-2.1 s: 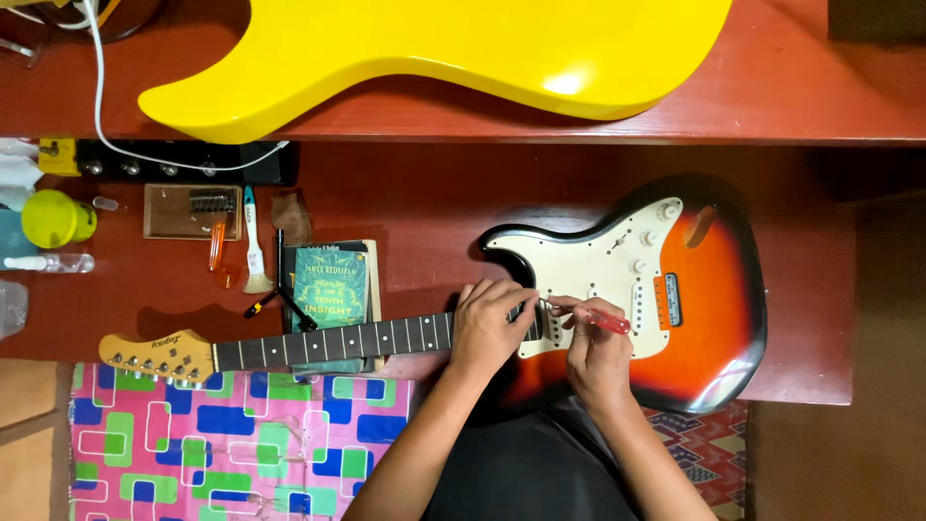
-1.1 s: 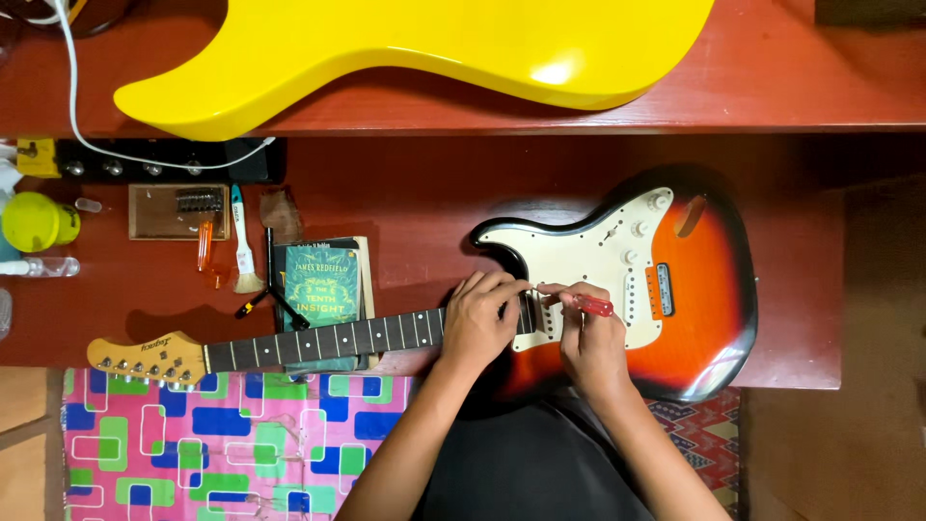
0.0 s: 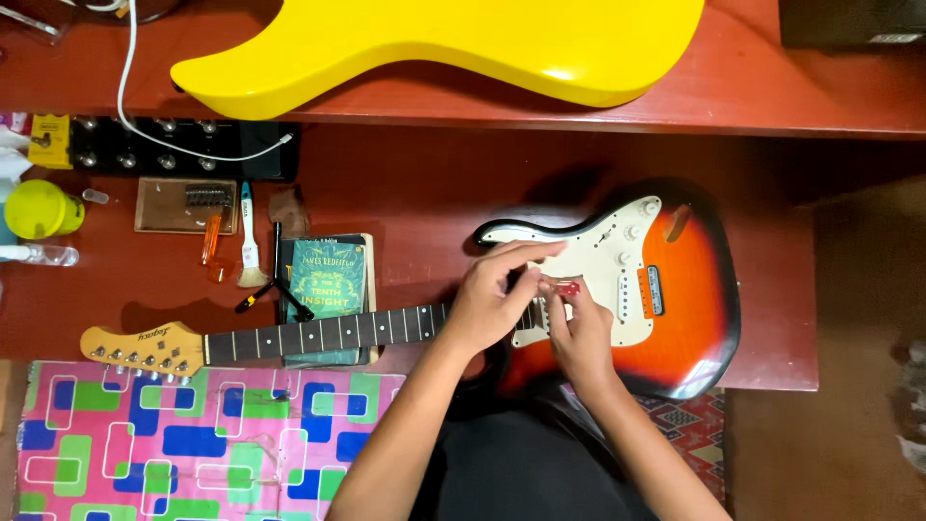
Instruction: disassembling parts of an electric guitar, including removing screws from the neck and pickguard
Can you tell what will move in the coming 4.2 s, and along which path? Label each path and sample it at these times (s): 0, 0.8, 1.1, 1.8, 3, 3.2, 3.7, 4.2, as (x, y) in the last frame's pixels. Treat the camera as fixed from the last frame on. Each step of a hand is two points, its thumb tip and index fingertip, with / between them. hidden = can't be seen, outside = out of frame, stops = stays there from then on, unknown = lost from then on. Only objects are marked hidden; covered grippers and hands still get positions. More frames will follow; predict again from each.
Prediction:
red-handled screwdriver: (563, 288) (548, 263) (550, 251) (550, 252) (570, 250) (567, 255) (564, 246) (568, 240)
left hand: (532, 270)/(565, 245) (572, 267)/(543, 262) (569, 253)/(543, 246) (562, 266)/(558, 253) (526, 271)/(533, 267) (521, 288)/(529, 280) (527, 284)/(529, 281) (522, 285)/(520, 276)
right hand: (547, 289)/(548, 294) (550, 264)/(549, 273) (545, 267)/(547, 239) (557, 273)/(550, 238) (571, 257)/(578, 215) (564, 250)/(562, 243) (563, 248)/(561, 221) (581, 226)/(582, 200)

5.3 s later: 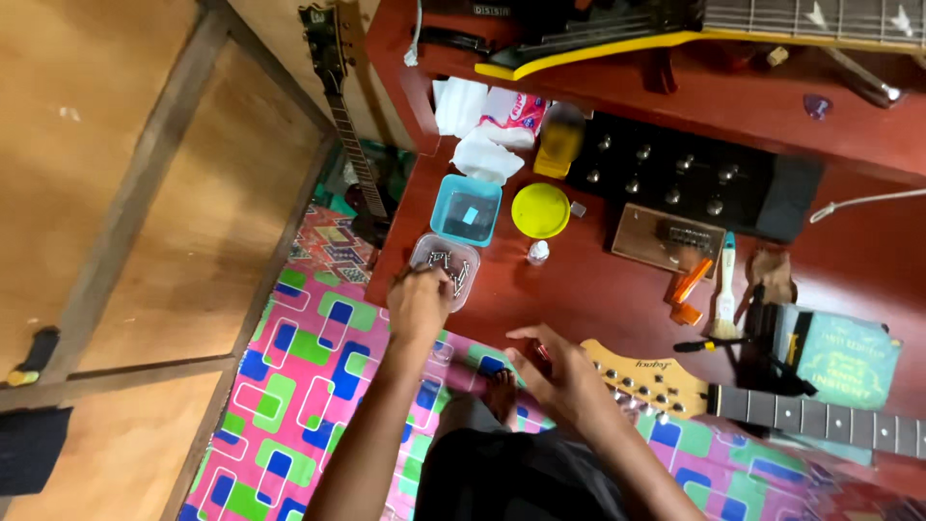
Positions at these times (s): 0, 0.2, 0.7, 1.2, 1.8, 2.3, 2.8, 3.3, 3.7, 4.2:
red-handled screwdriver: (540, 352) (548, 368) (883, 463) outside outside outside outside outside outside outside
left hand: (447, 284)/(448, 286) (447, 277)/(446, 283) (610, 381)/(630, 372) outside outside outside outside outside outside outside
right hand: (511, 353)/(512, 343) (519, 361)/(523, 351) (688, 390)/(646, 417) outside outside outside outside outside outside outside

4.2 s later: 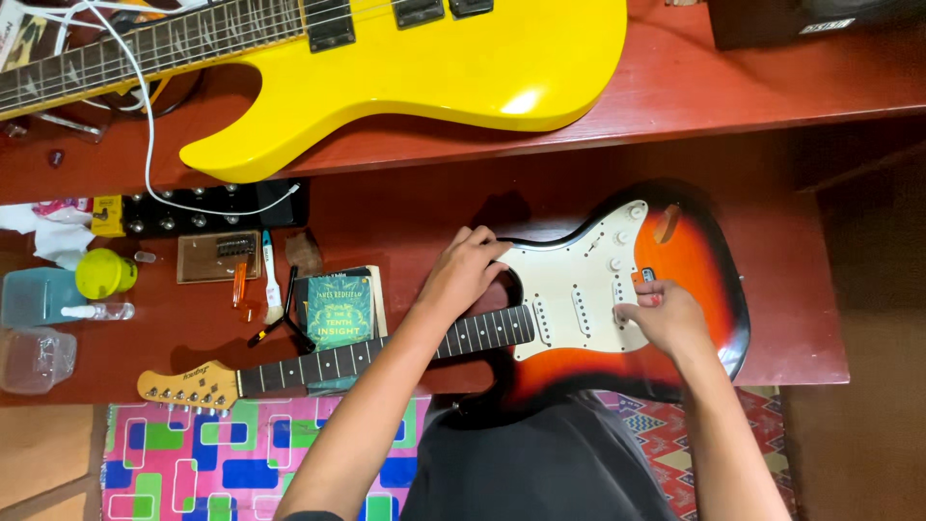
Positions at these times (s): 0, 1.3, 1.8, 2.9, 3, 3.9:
red-handled screwdriver: (650, 300) (695, 347) (692, 332) hidden hidden hidden
white pickguard with pickups: (577, 287) (585, 286) (601, 275) (436, 285) (426, 262) (406, 207)
left hand: (502, 268)/(510, 252) (507, 268)/(512, 250) (517, 260)/(523, 240) (371, 249)/(376, 233) (364, 252)/(365, 237) (365, 215)/(372, 199)
right hand: (619, 311)/(639, 295) (639, 288)/(642, 289) (650, 269)/(649, 265) (478, 314)/(463, 302) (465, 289)/(452, 272) (499, 370)/(475, 337)

